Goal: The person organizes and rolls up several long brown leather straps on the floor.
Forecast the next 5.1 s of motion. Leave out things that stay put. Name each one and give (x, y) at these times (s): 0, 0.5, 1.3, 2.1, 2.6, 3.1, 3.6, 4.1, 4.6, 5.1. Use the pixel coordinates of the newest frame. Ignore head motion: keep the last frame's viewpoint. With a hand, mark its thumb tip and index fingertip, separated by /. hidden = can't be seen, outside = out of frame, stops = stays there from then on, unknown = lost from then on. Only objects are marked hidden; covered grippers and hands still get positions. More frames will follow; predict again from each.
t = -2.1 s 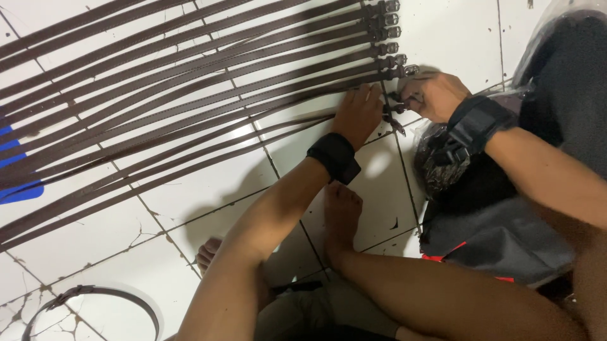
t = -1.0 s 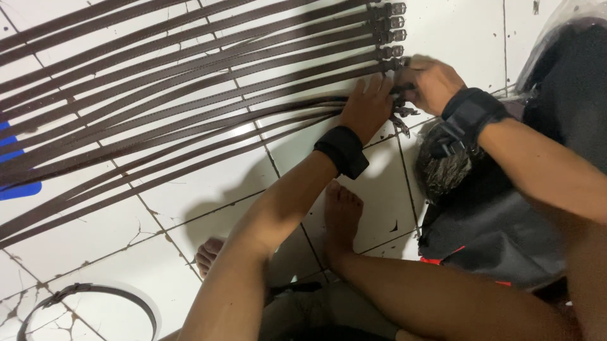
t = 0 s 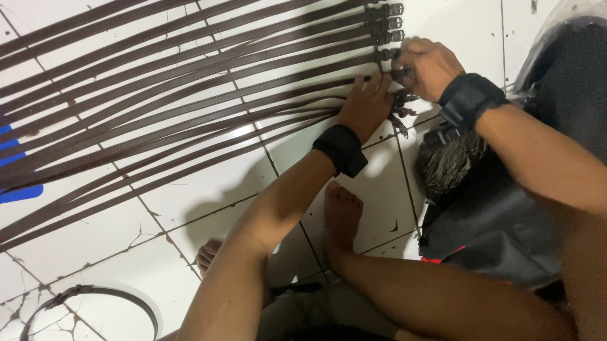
bunch of brown leather straps: (223, 135) (222, 131) (223, 126) (221, 127) (221, 123) (219, 121) (221, 120) (218, 119) (220, 119) (213, 121)
brown leather strap: (223, 97) (223, 97) (222, 110) hidden hidden hidden hidden hidden hidden hidden
brown leather strap: (218, 81) (218, 81) (218, 81) (215, 92) (216, 97) (213, 97) (216, 98) (213, 99) (215, 100) hidden
brown leather strap: (218, 67) (218, 67) (218, 67) (218, 67) (218, 67) (213, 74) (216, 89) (213, 91) (215, 91) (207, 91)
brown leather strap: (218, 58) (218, 58) (218, 58) (218, 58) (218, 58) (218, 58) (218, 58) (211, 61) (214, 77) (206, 80)
right hand: (408, 78)/(399, 66) (394, 66)/(397, 56) (407, 76)/(404, 73) (393, 67)/(395, 62) (394, 42)/(394, 33) (387, 42)/(387, 26) (401, 61)/(395, 60) (381, 19)/(381, 9) (396, 57)/(389, 55) (381, 10)/outside

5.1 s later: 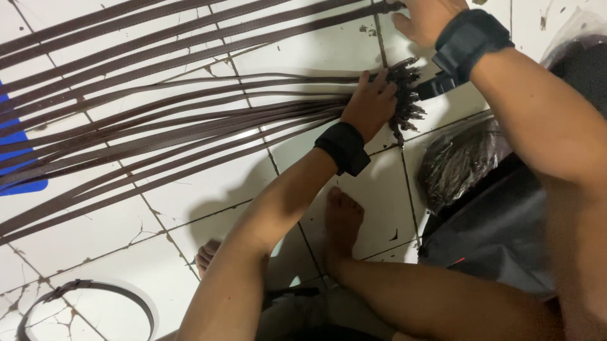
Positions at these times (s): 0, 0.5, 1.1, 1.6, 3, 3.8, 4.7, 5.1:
brown leather strap: (213, 51) (212, 65) (222, 77) (219, 80) (224, 75) (219, 78) hidden hidden
left hand: (385, 108)/(385, 100) (387, 105)/(387, 99) (386, 96)/(381, 89) (381, 103)/(383, 85) (392, 120)/(390, 78) (390, 116)/(391, 83) (392, 109)/(389, 86) (389, 113)/(389, 87)
right hand: (396, 18)/(397, 6) (398, 38)/(396, 32) (409, 64)/(400, 55) (403, 72)/(393, 52) (405, 138)/(403, 72) (408, 153)/(412, 94) (408, 149)/(425, 150) (417, 145)/(449, 139)

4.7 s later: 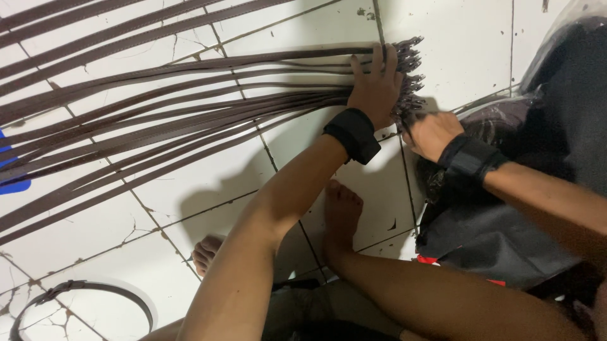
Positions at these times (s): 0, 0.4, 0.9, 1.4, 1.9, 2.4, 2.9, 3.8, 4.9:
bunch of brown leather straps: (223, 109) (222, 108) (222, 107) (223, 105) (223, 101) (223, 97) (219, 94) (198, 76) (192, 76)
brown leather strap: (209, 19) (209, 19) (209, 19) (209, 19) (209, 19) (209, 19) (209, 19) (209, 19) (183, 15)
left hand: (393, 98)/(390, 73) (390, 102)/(391, 74) (391, 103)/(396, 66) (390, 110)/(411, 58) (383, 116)/(411, 59) (380, 116)/(413, 61) (383, 111)/(412, 57) (370, 72)/(383, 6) (368, 68)/(382, 10)
right hand: (407, 139)/(425, 140) (417, 135)/(449, 128) (429, 126)/(441, 126) (427, 125)/(447, 124) (424, 115)/(442, 111) (420, 111)/(431, 110) (401, 126)/(421, 47) (404, 36)/outside outside

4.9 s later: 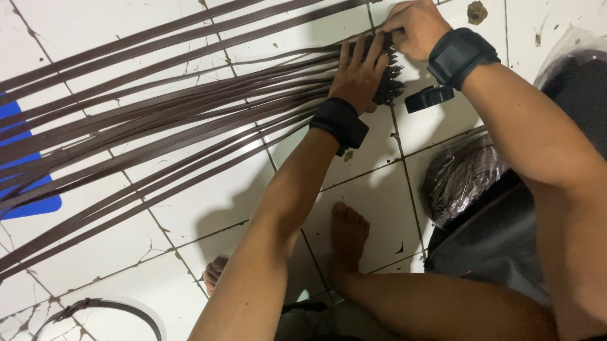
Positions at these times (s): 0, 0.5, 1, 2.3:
brown leather strap: (204, 50) (205, 50) (195, 56) (196, 71)
right hand: (397, 33)/(385, 28) outside (385, 9)/(386, 5) (393, 25)/(383, 15)

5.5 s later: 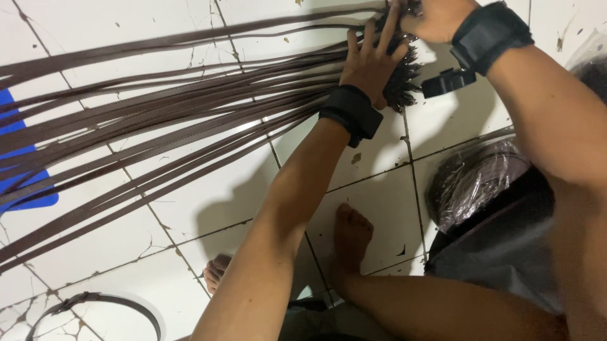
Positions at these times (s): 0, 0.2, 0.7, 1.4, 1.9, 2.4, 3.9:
brown leather strap: (199, 35) (197, 30) (200, 24) (205, 23) (198, 38) (202, 20) hidden
left hand: (375, 100)/(401, 43) (376, 101)/(402, 41) (387, 106)/(398, 38) (373, 100)/(389, 28) (372, 95)/(389, 23) (372, 104)/(395, 33) (369, 127)/(404, 49)

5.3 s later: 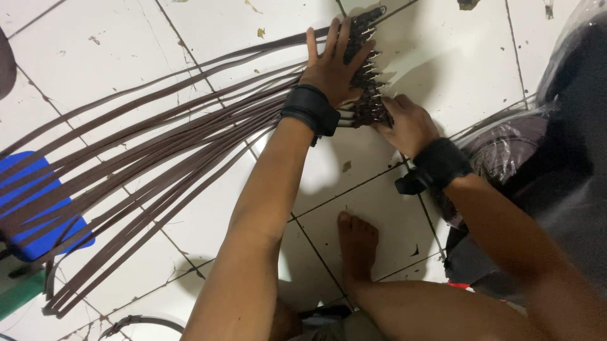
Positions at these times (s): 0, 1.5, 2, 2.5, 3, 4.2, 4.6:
bunch of brown leather straps: (199, 133) (196, 126) (194, 125) (190, 121) (191, 122) (188, 122) (183, 124)
left hand: (364, 93)/(373, 39) (348, 125)/(369, 46) (347, 119)/(367, 46) (349, 120)/(367, 49) (348, 121)/(366, 50) (340, 117)/(351, 45) (336, 113)/(349, 45)
right hand: (375, 125)/(383, 97) (363, 117)/(370, 73) (367, 112)/(378, 60) (368, 13)/(368, 14) (369, 31)/(362, 26) (362, 113)/(358, 37) (351, 108)/(354, 36)

